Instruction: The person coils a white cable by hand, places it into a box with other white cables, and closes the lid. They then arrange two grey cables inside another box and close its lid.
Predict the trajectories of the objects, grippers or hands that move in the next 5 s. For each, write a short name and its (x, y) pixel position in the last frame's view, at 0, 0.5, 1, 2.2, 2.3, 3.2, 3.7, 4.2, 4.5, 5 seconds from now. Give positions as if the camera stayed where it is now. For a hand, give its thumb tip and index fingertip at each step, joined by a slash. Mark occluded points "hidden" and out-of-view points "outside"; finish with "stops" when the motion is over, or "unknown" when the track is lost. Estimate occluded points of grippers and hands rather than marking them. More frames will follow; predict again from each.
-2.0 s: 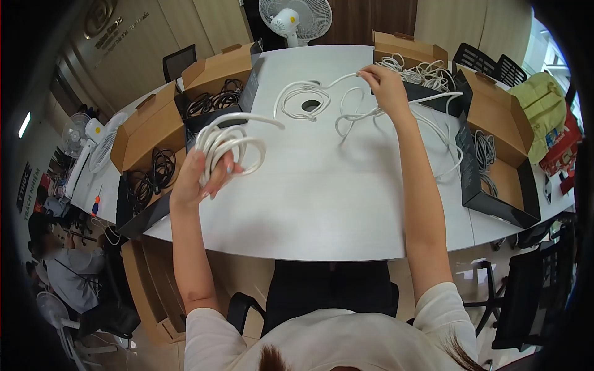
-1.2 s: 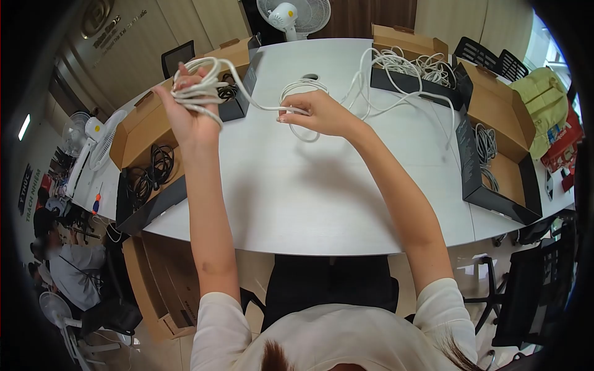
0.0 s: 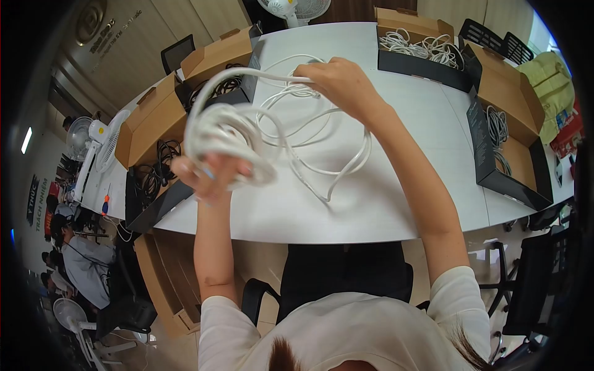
long white cable: (227, 139) (221, 78) (240, 81) (248, 79) (253, 73) (264, 141) (165, 201) (152, 208) (168, 187) (288, 141)
left hand: (184, 166)/(222, 130) (261, 68)/(253, 69) (269, 104)/(253, 65) (278, 84)/(267, 93) (277, 79)/(267, 85) (261, 168)/(277, 142) (139, 233)/(137, 222) (128, 232)/(129, 227) (136, 200)/(141, 198) (239, 122)/(264, 131)
right hand: (303, 85)/(302, 81) (286, 130)/(293, 122) (289, 109)/(289, 93) (296, 77)/(284, 68) (279, 104)/(283, 95) (424, 22)/(411, 17) (461, 51)/(456, 44) (453, 47)/(447, 43) (443, 45)/(434, 44) (390, 28)/(386, 19)

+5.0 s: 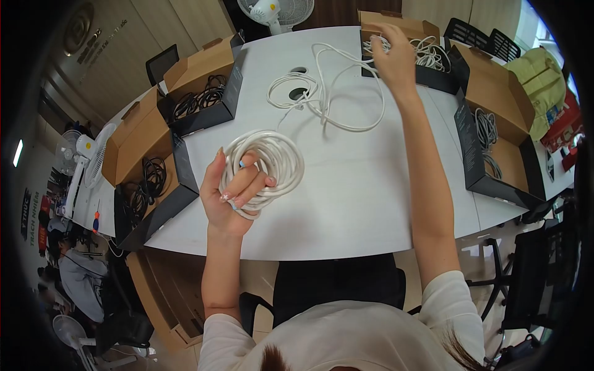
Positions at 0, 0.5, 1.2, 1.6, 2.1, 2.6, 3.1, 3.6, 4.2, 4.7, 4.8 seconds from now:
long white cable: (265, 167) (166, 128) (244, 140) (244, 171) (219, 144) (213, 152) (233, 156) (200, 170) (188, 100) (197, 96) (209, 94)
left hand: (215, 149)/(240, 159) (106, 146)/(134, 122) (271, 166)/(258, 144) (238, 198)/(255, 174) (197, 132)/(225, 135) (247, 151)/(235, 152) (240, 162)/(239, 151) (207, 205)/(210, 165) (143, 100)/(167, 65) (240, 95)/(218, 60) (248, 109)/(238, 74)
right hand: (373, 35)/(369, 25) (246, 141)/(261, 153) (276, 148)/(283, 133) (273, 123)/(264, 103) (277, 102)/(273, 83) (276, 108)/(295, 110) (273, 103)/(290, 128) (303, 60)/(333, 95) (246, 144)/(240, 159) (283, 136)/(236, 148) (302, 92)/(240, 130)

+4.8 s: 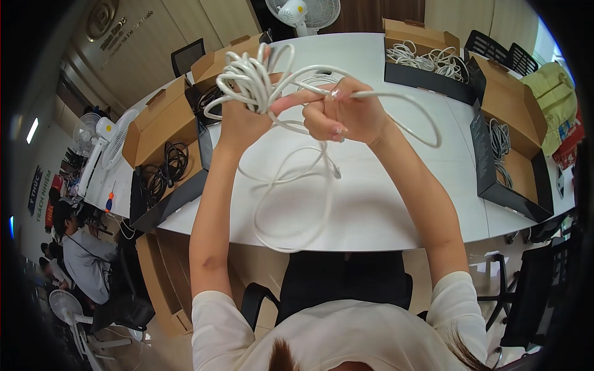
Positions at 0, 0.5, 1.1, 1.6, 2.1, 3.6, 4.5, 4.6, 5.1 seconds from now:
long white cable: (249, 80) (250, 72) (250, 129) (258, 166) (279, 157) (217, 88) (335, 95) (341, 101) (254, 72)
left hand: (282, 99)/(274, 66) (273, 78)/(259, 81) (262, 120)/(264, 129) (264, 148)/(271, 166) (284, 134)/(293, 149) (178, 77)/(184, 69) (316, 69)/(326, 68) (326, 75)/(339, 74) (243, 56)/(248, 47)
right hand: (336, 85)/(278, 113) (266, 185)/(260, 145) (366, 166)/(359, 160) (412, 107)/(411, 106) (313, 155)/(309, 144) (376, 108)/(368, 111) (368, 75)/(375, 35) (345, 89)/(353, 50) (320, 130)/(317, 130)

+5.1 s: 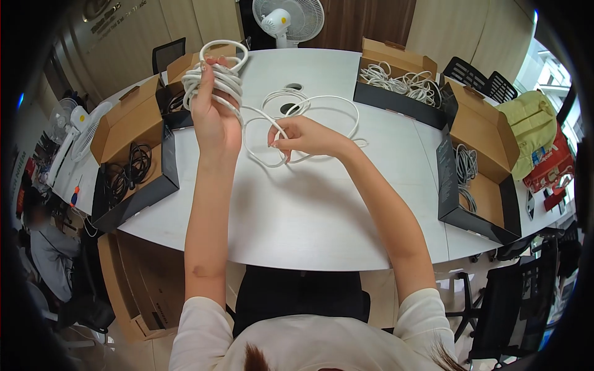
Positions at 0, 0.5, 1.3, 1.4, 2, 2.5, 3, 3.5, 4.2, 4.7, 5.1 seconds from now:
long white cable: (216, 83) (232, 106) (209, 98) (209, 97) (228, 99) (218, 72) (258, 97) (204, 74) (255, 134) (197, 57) (244, 99)
left hand: (205, 67)/(212, 58) (264, 138)/(250, 120) (238, 92)/(233, 107) (232, 86)/(233, 95) (193, 74)/(213, 68) (267, 64)/(257, 60) (276, 148)/(259, 123) (245, 80)/(218, 86) (254, 119)/(261, 133) (221, 40)/(223, 34) (279, 143)/(261, 120)
right hand: (277, 147)/(274, 147) (282, 131)/(280, 137) (283, 103)/(267, 112) (286, 93)/(265, 103) (302, 85)/(299, 82) (271, 132)/(267, 130) (278, 139)/(281, 133) (308, 137)/(293, 105) (352, 74)/(345, 65) (278, 136)/(270, 129) (286, 135)/(288, 132)

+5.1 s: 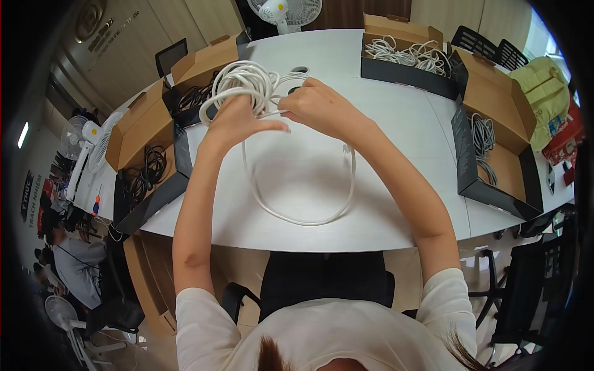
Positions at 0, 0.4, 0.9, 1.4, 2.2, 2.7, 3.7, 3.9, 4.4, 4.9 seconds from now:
long white cable: (243, 87) (245, 98) (217, 107) (145, 117) (135, 135) (188, 101) (170, 89) (200, 97) (214, 102) (193, 114)
left hand: (284, 126)/(263, 106) (272, 119)/(263, 112) (213, 100)/(225, 102) (87, 143)/(105, 116) (138, 123)/(138, 122) (217, 94)/(209, 106) (196, 63)/(190, 66) (238, 93)/(223, 95) (262, 117)/(238, 116) (225, 101)/(217, 111)
right hand: (290, 117)/(292, 114) (292, 100)/(289, 98) (310, 74)/(307, 80) (295, 94)/(299, 108) (356, 83)/(356, 94) (322, 70)/(300, 54) (273, 118)/(280, 112) (288, 102)/(295, 96) (281, 102)/(290, 92) (328, 78)/(320, 58)

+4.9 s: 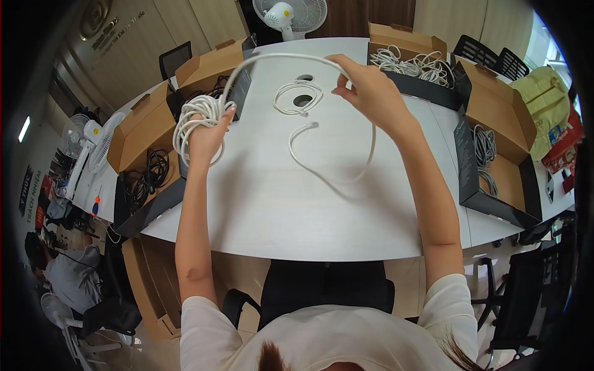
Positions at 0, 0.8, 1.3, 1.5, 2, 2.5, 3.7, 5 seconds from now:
long white cable: (201, 121) (111, 161) (191, 120) (225, 145) (176, 122) (221, 167) (238, 135) (254, 110)
left hand: (233, 109)/(224, 117) (68, 178)/(81, 142) (236, 146)/(210, 130) (257, 165)/(237, 141) (201, 126)/(189, 124) (228, 192)/(229, 171) (259, 156)/(254, 144) (204, 156)/(220, 108)
right hand: (338, 89)/(331, 69) (339, 68)/(338, 65) (307, 103)/(313, 96) (305, 107)/(311, 98) (338, 103)/(336, 100) (377, 43)/(367, 55) (293, 139)/(300, 133) (273, 136)/(262, 128)

